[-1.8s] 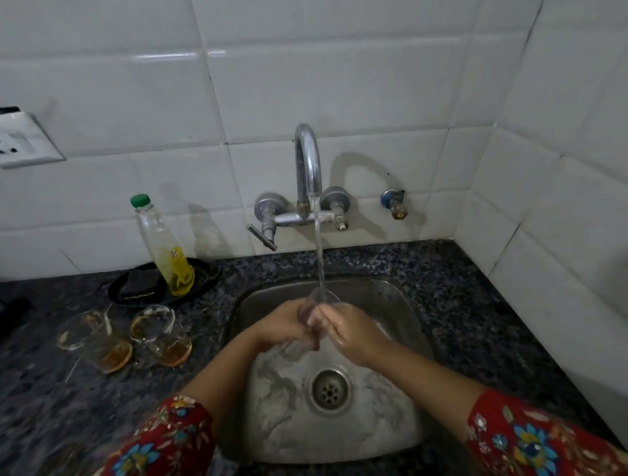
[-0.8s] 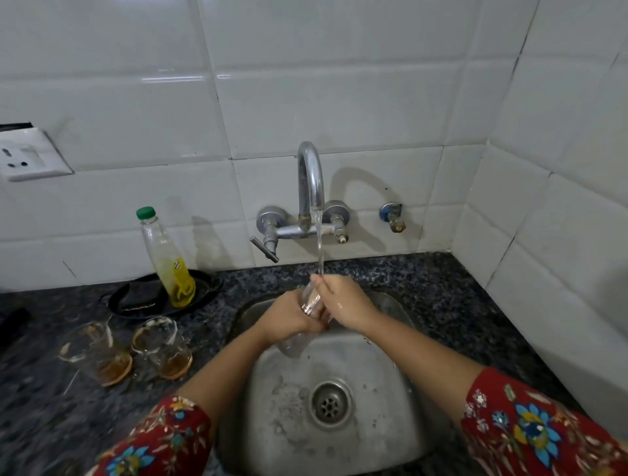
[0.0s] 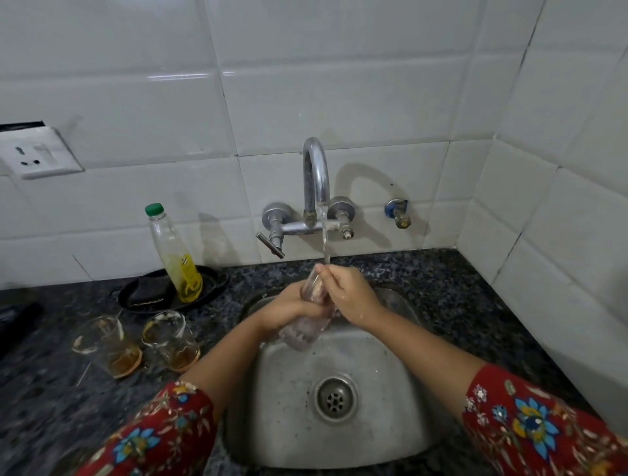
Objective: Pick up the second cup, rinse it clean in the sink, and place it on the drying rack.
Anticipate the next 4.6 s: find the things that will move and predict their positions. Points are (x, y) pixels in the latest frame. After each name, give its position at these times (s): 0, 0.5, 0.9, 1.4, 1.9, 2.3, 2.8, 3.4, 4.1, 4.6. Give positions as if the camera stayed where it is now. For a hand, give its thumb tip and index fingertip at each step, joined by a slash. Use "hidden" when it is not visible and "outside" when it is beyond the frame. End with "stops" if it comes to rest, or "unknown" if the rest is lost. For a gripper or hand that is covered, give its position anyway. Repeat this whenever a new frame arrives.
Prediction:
clear ribbed drinking glass: (309, 312) (321, 305) (310, 341) (309, 312) (317, 292) (320, 306) (332, 325) (333, 331) (316, 313) (340, 335)
left hand: (331, 317)/(331, 302) (345, 322)/(332, 285) (294, 316)/(329, 326) (306, 288)/(323, 290) (329, 284)/(337, 293) (316, 270)/(329, 280) (343, 293)/(337, 295) (345, 308)/(331, 288) (301, 318)/(336, 344) (344, 304)/(337, 311)
right hand: (318, 264)/(318, 291) (325, 261)/(322, 290) (327, 321)/(315, 329) (332, 333)/(309, 292) (317, 324)/(315, 320) (315, 331)/(311, 337) (316, 341)/(317, 324) (320, 351)/(318, 332) (291, 304)/(316, 278) (339, 378)/(350, 337)

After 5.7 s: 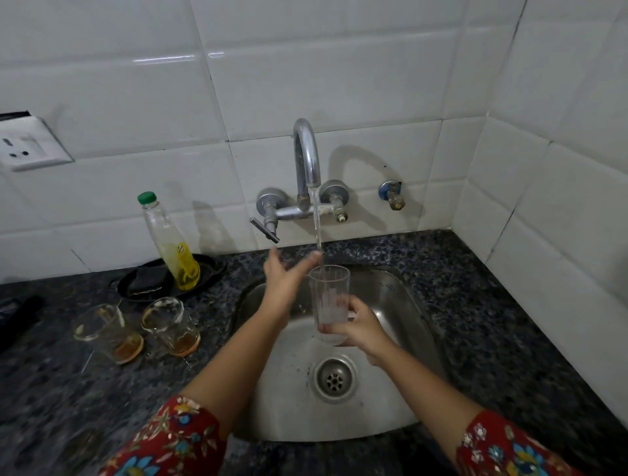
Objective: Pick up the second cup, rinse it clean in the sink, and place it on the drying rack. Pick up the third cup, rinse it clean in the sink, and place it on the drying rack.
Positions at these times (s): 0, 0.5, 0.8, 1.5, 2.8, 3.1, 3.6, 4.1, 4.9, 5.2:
clear ribbed drinking glass: (331, 303) (337, 311) (342, 322) (340, 336) outside outside outside stops
left hand: (321, 254)/(275, 244) (292, 231)/(262, 205) (293, 256)/(275, 236) (290, 380)/(293, 367) outside outside outside outside (76, 382)/(91, 371) (92, 377)/(109, 368)
right hand: (315, 328)/(328, 300) (331, 337)/(339, 307) (341, 342)/(354, 318) (319, 360)/(345, 310) outside outside outside outside (157, 359)/(190, 324) (155, 352)/(181, 323)

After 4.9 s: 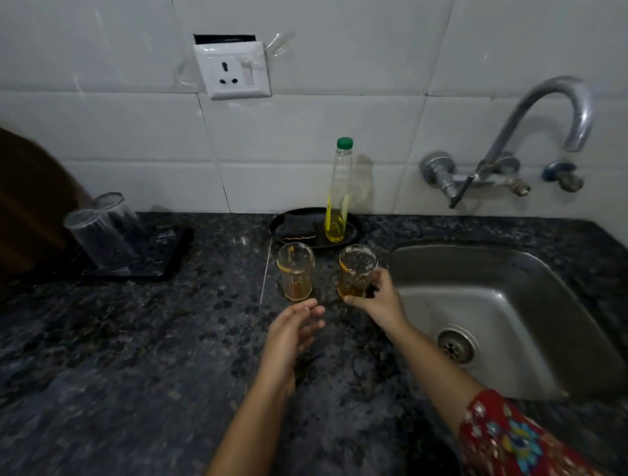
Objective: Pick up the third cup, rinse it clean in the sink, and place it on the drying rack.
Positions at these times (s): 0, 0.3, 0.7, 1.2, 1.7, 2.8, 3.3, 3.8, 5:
clear ribbed drinking glass: (355, 274) (362, 275) (491, 280) (554, 271) (549, 263) (516, 256) (511, 251) (510, 263) (504, 282)
left hand: (306, 309)/(318, 302) (314, 307)/(325, 302) (433, 274)/(431, 268) (486, 172)/(458, 193) (457, 173)/(446, 192) (508, 274)/(508, 249) (518, 266)/(514, 244) (507, 286)/(505, 252) (464, 277)/(476, 255)
right hand: (342, 301)/(364, 274) (342, 294)/(361, 272) (459, 297)/(479, 278) (522, 291)/(534, 270) (517, 283)/(532, 262) (525, 268)/(510, 267) (514, 269)/(508, 268) (527, 267)/(518, 270) (511, 276)/(497, 277)

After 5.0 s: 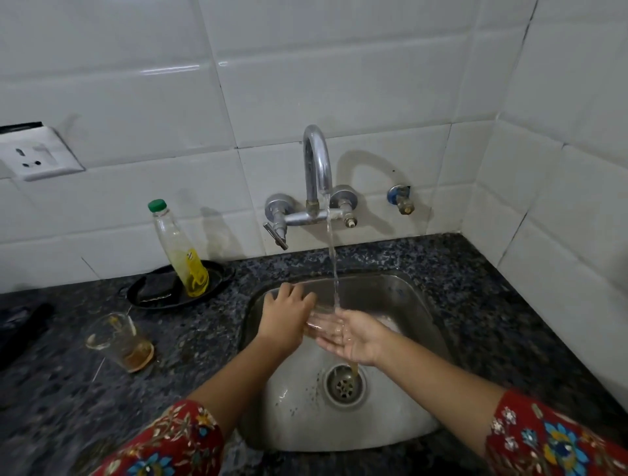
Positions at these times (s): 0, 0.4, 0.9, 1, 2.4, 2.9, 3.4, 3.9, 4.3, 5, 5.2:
clear ribbed drinking glass: (316, 323) (311, 312) (321, 294) (319, 300) (323, 303) (318, 317) (317, 335) (325, 294) (323, 300) stops
left hand: (297, 319)/(309, 293) (299, 326)/(304, 299) (336, 307)/(331, 286) (329, 311)/(332, 287) (334, 328)/(337, 292) (323, 344)/(323, 308) (305, 356)/(305, 324) (344, 310)/(336, 282) (345, 311)/(337, 284) (338, 316)/(333, 297) (340, 311)/(337, 288)
right hand: (333, 312)/(313, 317) (330, 333)/(318, 316) (333, 313)/(334, 320) (336, 300)/(332, 303) (355, 306)/(348, 310) (334, 336)/(316, 326) (338, 322)/(320, 334) (328, 268)/(329, 275) (326, 268)/(327, 282) stops

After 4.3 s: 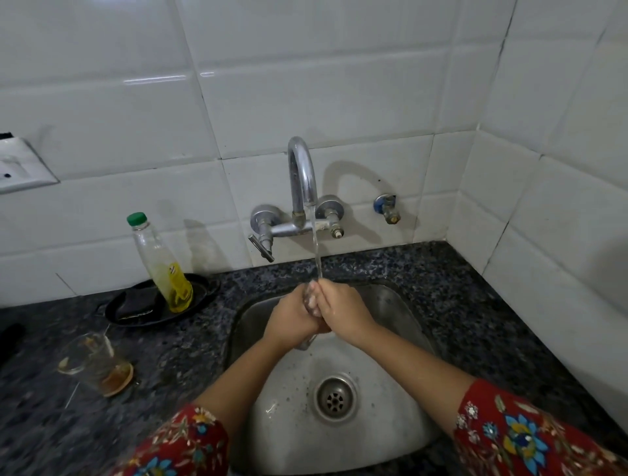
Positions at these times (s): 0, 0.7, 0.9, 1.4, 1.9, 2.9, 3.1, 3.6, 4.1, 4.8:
clear ribbed drinking glass: (310, 314) (308, 318) (307, 314) (305, 315) (310, 298) (309, 338) (316, 311) (325, 305) (306, 293) (335, 318)
left hand: (333, 325)/(325, 298) (326, 331)/(321, 311) (328, 325)/(325, 302) (320, 323)/(323, 312) (326, 320)/(314, 291) (296, 313)/(321, 327) (303, 295)/(329, 298) (312, 272)/(327, 294) (317, 280)/(327, 294) (348, 289)/(343, 289)
right hand: (312, 282)/(314, 295) (313, 282)/(313, 302) (315, 278)/(314, 297) (318, 281)/(311, 299) (320, 287)/(314, 290) (314, 315)/(307, 320) (325, 286)/(313, 288) (328, 328)/(333, 297) (303, 324)/(301, 320) (319, 339)/(319, 328)

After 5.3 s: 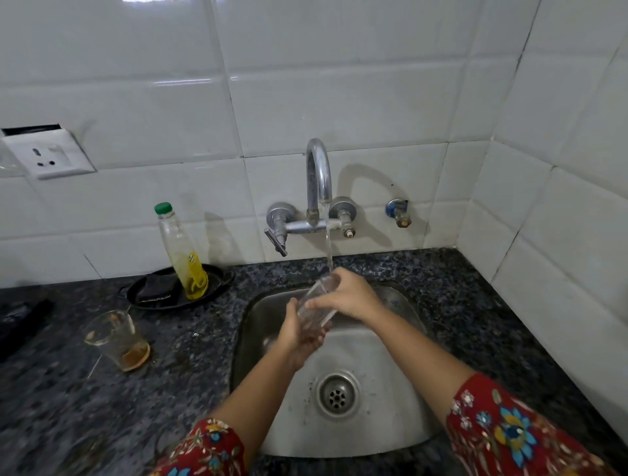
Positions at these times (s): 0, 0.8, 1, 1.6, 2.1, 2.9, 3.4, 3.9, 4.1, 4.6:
clear ribbed drinking glass: (317, 304) (341, 323) (340, 326) (330, 315) (339, 334) (359, 330) (313, 308) (73, 285) (11, 287) outside
left hand: (295, 299)/(327, 312) (350, 292)/(346, 292) (320, 280)/(337, 290) (299, 249)/(265, 229) (310, 271)/(287, 245) (335, 357)/(324, 339) (244, 328)/(246, 313) outside outside outside
right hand: (303, 304)/(324, 285) (324, 339)/(326, 324) (326, 348)/(323, 334) (316, 335)/(331, 305) (331, 347)/(341, 326) (343, 352)/(362, 306) (321, 298)/(312, 317) (79, 272)/(76, 287) (1, 275)/(20, 282) outside

